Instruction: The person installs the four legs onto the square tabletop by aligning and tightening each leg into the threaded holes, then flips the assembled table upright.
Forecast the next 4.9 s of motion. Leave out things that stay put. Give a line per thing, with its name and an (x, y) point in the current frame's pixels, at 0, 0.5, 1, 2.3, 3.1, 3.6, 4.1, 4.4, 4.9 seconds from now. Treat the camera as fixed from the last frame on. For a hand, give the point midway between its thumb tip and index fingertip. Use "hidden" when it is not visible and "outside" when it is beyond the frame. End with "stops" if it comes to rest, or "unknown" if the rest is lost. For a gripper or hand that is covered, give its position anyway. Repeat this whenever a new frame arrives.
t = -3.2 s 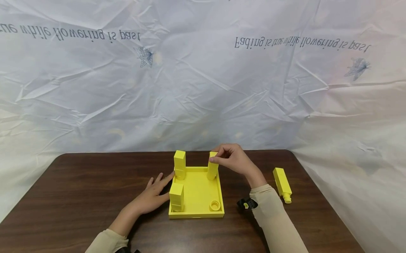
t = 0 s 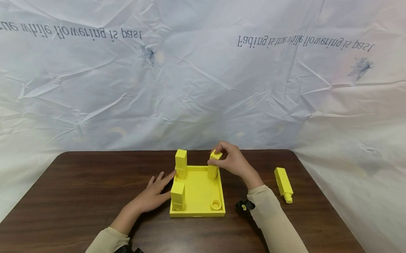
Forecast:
right hand: (215, 161) (214, 161) (215, 162) (216, 162) (211, 154) (245, 145) (272, 152) (278, 160) (279, 169)

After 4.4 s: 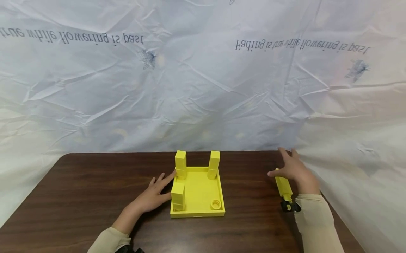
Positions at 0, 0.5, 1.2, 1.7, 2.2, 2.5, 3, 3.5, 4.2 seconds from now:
yellow table leg: (284, 185) (283, 185) (280, 181) (268, 171) (260, 168) (255, 170) (239, 173) (226, 182) (216, 192)
right hand: (277, 161) (278, 170) (274, 173) (261, 162) (253, 160) (247, 164) (233, 172) (221, 182) (212, 189)

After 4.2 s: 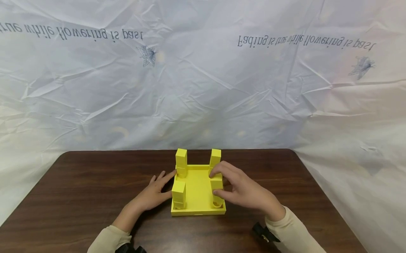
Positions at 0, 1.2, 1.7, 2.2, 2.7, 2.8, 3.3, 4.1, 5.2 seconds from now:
right hand: (212, 188) (219, 192) (223, 189) (223, 191) (220, 192) (220, 192) (222, 194) (221, 194) (224, 198)

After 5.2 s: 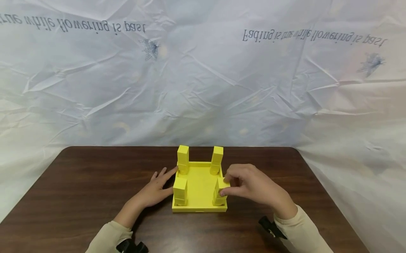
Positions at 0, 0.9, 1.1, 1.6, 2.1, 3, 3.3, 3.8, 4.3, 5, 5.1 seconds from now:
right hand: (226, 195) (227, 194) (226, 194) (223, 194) (223, 195) (221, 193) (221, 194) (213, 188) (222, 193) (220, 188) (220, 188)

